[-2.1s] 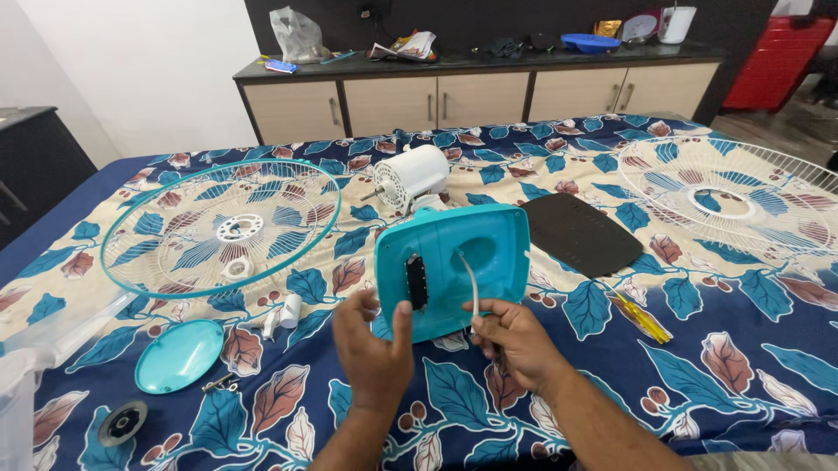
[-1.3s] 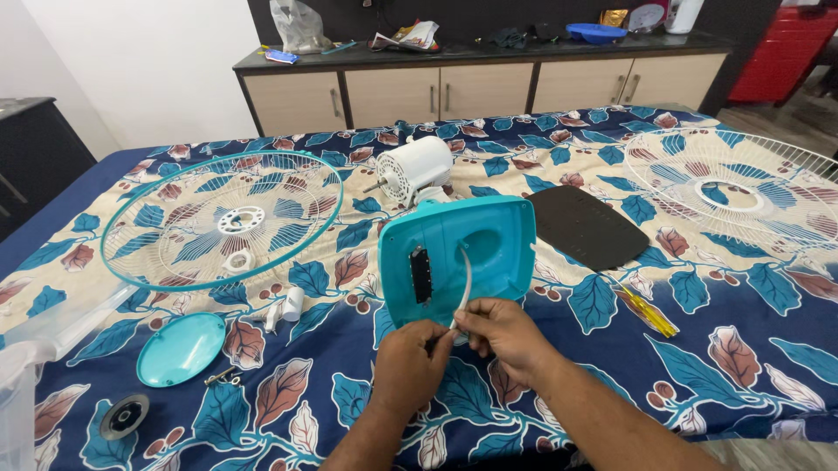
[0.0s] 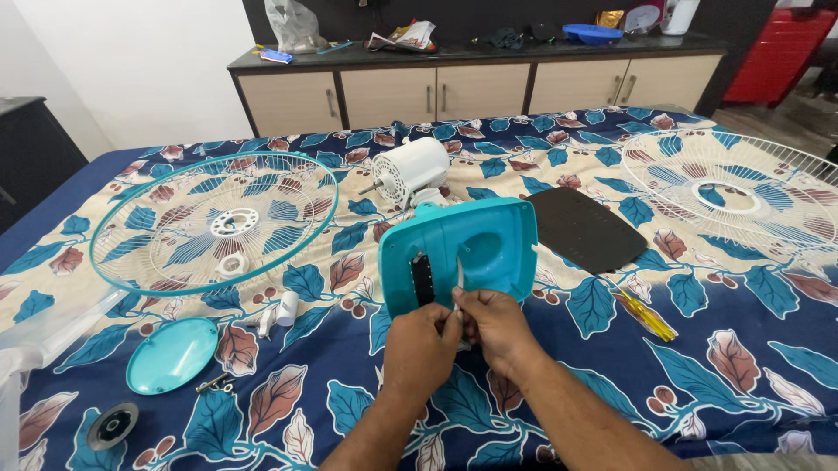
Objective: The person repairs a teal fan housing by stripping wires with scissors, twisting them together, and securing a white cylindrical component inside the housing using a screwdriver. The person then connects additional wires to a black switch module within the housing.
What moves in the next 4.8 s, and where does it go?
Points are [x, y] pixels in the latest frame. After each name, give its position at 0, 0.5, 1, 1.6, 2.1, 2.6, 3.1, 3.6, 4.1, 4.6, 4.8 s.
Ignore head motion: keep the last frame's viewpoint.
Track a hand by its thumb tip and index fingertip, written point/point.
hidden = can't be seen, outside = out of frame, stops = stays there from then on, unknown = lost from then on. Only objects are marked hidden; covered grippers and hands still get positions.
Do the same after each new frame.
white-sleeved wire bundle: [460, 285] [471, 283] [473, 278] [474, 280] [472, 290] [474, 296] [474, 294] [477, 289] [476, 289] [516, 286] [516, 286]
left hand: [458, 314]/[453, 322] [474, 307]/[469, 321] [473, 302]/[470, 316] [480, 308]/[472, 322] [471, 337]/[461, 331] [462, 348]/[455, 350] [445, 334]/[454, 349] [446, 328]/[452, 339] [460, 347]/[445, 343] [413, 322]/[411, 315] [335, 327]/[332, 322]
right hand: [456, 291]/[462, 313] [459, 262]/[461, 275] [470, 270]/[468, 291] [462, 257]/[461, 274] [487, 273]/[482, 284] [472, 323]/[469, 334] [485, 320]/[474, 313] [481, 317]/[482, 326] [483, 308]/[488, 321] [540, 290]/[539, 306] [502, 358]/[520, 356]

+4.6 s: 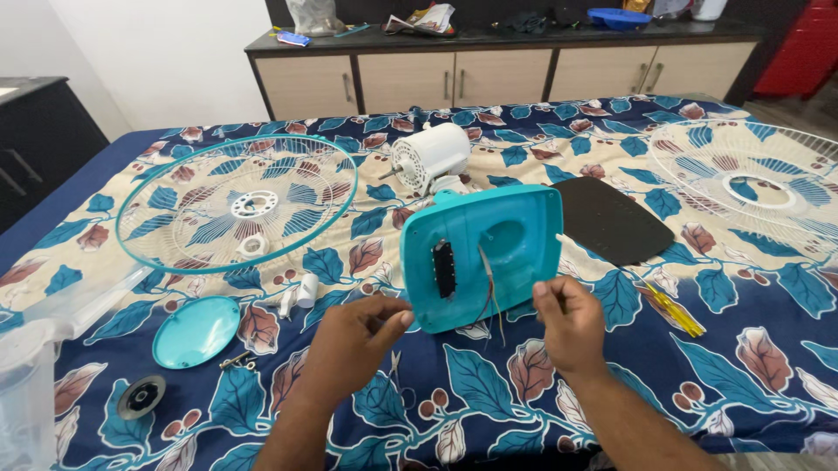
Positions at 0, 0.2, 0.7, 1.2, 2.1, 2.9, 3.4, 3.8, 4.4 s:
white cylindrical capacitor: [306, 289] [306, 289] [306, 289] [306, 289] [312, 287] [321, 245] [446, 275] [458, 319] [408, 371]
left hand: [407, 319]/[404, 311] [327, 325]/[324, 319] [334, 316]/[328, 310] [363, 313]/[353, 309] [315, 311]/[291, 292] [300, 283]/[280, 278] [425, 326]/[409, 306] [431, 365]/[427, 338] [415, 406]/[408, 374]
right hand: [536, 283]/[535, 299] [498, 353]/[516, 350] [409, 347]/[414, 335] [386, 320]/[391, 315] [502, 293]/[503, 286] [521, 282]/[514, 281] [474, 297]/[449, 292] [466, 295]/[458, 307] [447, 358]/[447, 344]

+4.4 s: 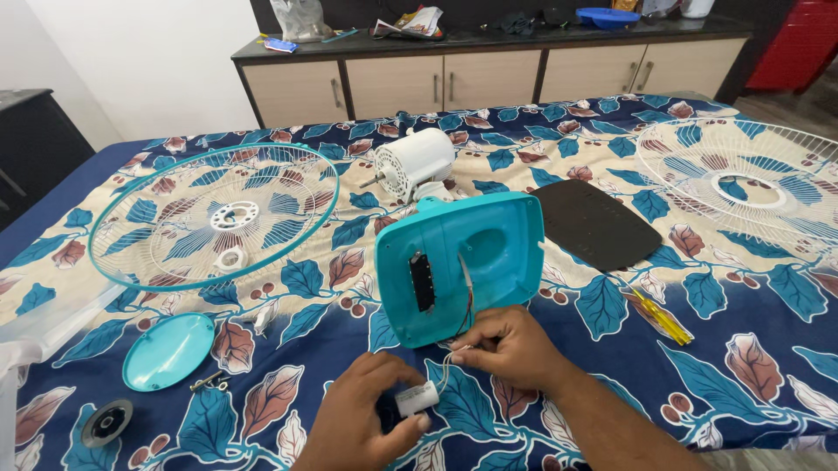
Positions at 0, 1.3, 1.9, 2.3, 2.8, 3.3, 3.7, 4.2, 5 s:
white cylindrical capacitor: [416, 399] hidden [436, 392] [427, 399] [430, 407] [423, 409] [415, 413] [422, 409] [423, 412]
left hand: [422, 415]/[416, 380] [437, 337]/[434, 335] [453, 338]/[454, 332] [446, 325]/[456, 335] [453, 331]/[455, 332] [447, 325]/[452, 331] [456, 336]/[453, 325] [454, 334]/[454, 334] [456, 331]/[452, 346]
right hand: [457, 364]/[457, 349] [465, 345]/[457, 321] [502, 283]/[495, 286] [476, 310]/[470, 309] [464, 327]/[460, 324] [463, 325]/[456, 323] [464, 330]/[460, 325] [461, 326]/[460, 322] [461, 314]/[475, 335]

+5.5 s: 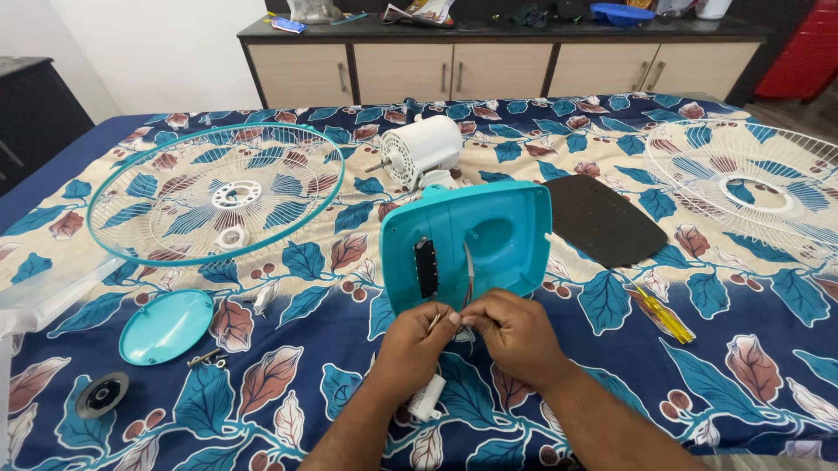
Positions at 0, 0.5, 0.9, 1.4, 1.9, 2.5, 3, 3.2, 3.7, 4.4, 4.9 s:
white cylindrical capacitor: [427, 396] [426, 397] [427, 398] [428, 399] [247, 389] outside outside [254, 466] [334, 441] [406, 411] [419, 413]
small metal scissors: [371, 366] [371, 366] [371, 366] [371, 366] [371, 366] hidden hidden hidden [454, 369] [488, 341] [495, 326]
left hand: [455, 315]/[457, 333] [454, 315]/[455, 332] [455, 315]/[458, 335] [462, 322]/[462, 332] [250, 294]/[281, 328] [203, 380]/[197, 378] [316, 373]/[318, 349] [320, 376]/[328, 352] [428, 382]/[416, 371] [464, 334]/[462, 347] [477, 340]/[472, 335]
right hand: [461, 318]/[462, 314] [487, 283]/[494, 325] [460, 319]/[464, 315] [467, 303]/[488, 324] [454, 332]/[482, 341] [361, 415]/[351, 393] [353, 433]/[338, 407] [363, 430]/[349, 406] [474, 376]/[465, 358] [504, 343]/[493, 335] [506, 330]/[500, 306]

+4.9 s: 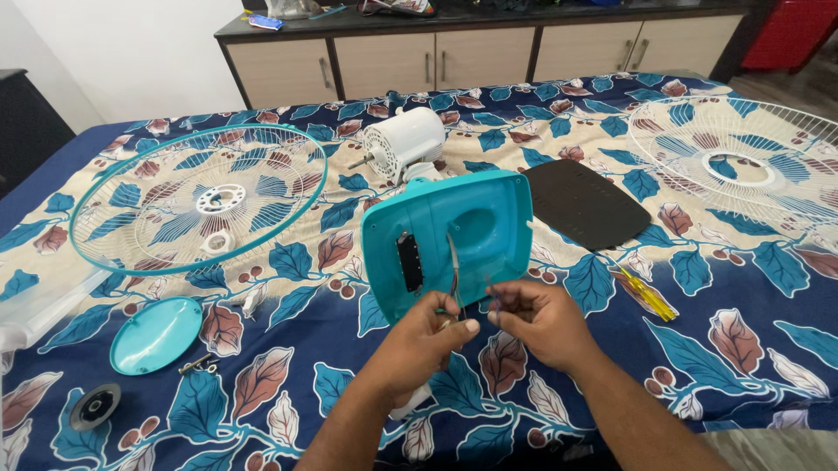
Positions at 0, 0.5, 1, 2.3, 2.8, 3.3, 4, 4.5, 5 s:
white cylindrical capacitor: [411, 400] hidden hidden [411, 392] [420, 413] [423, 440] [414, 426] [400, 414] [411, 407]
small metal scissors: [483, 311] [481, 318] [477, 323] [572, 299] stops
left hand: [464, 326]/[460, 321] [463, 318]/[464, 323] [465, 317]/[464, 324] [437, 311]/[439, 314] [463, 339]/[467, 345] [472, 344]/[469, 348] [471, 359]/[472, 368] [441, 331]/[446, 338] [434, 324]/[440, 325]
right hand: [494, 315]/[487, 291] [493, 349]/[482, 321] [491, 352]/[481, 326] [599, 312]/[575, 301] [471, 334]/[461, 321] [475, 330]/[478, 343] [475, 343]/[478, 355] [465, 313]/[467, 303] [491, 290]/[483, 287]

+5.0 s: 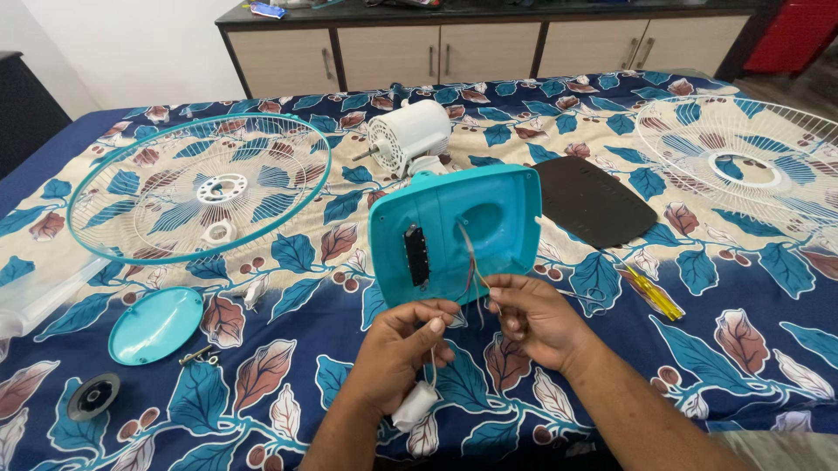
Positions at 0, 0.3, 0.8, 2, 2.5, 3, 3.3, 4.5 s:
white cylindrical capacitor: [415, 406] [420, 399] [419, 393] [412, 386] [452, 362] [447, 363] stops
left hand: [440, 322]/[446, 323] [441, 316]/[449, 318] [425, 309]/[434, 308] [414, 301]/[422, 296] [471, 294]/[470, 287] [467, 295]/[471, 291] [467, 298]/[472, 293] [468, 300]/[471, 307]
right hand: [497, 289]/[488, 284] [490, 297]/[481, 287] [487, 304]/[484, 293] [457, 335]/[452, 327] [478, 296]/[471, 289] [479, 300]/[474, 298] [478, 302]/[472, 302] [476, 301]/[483, 302]

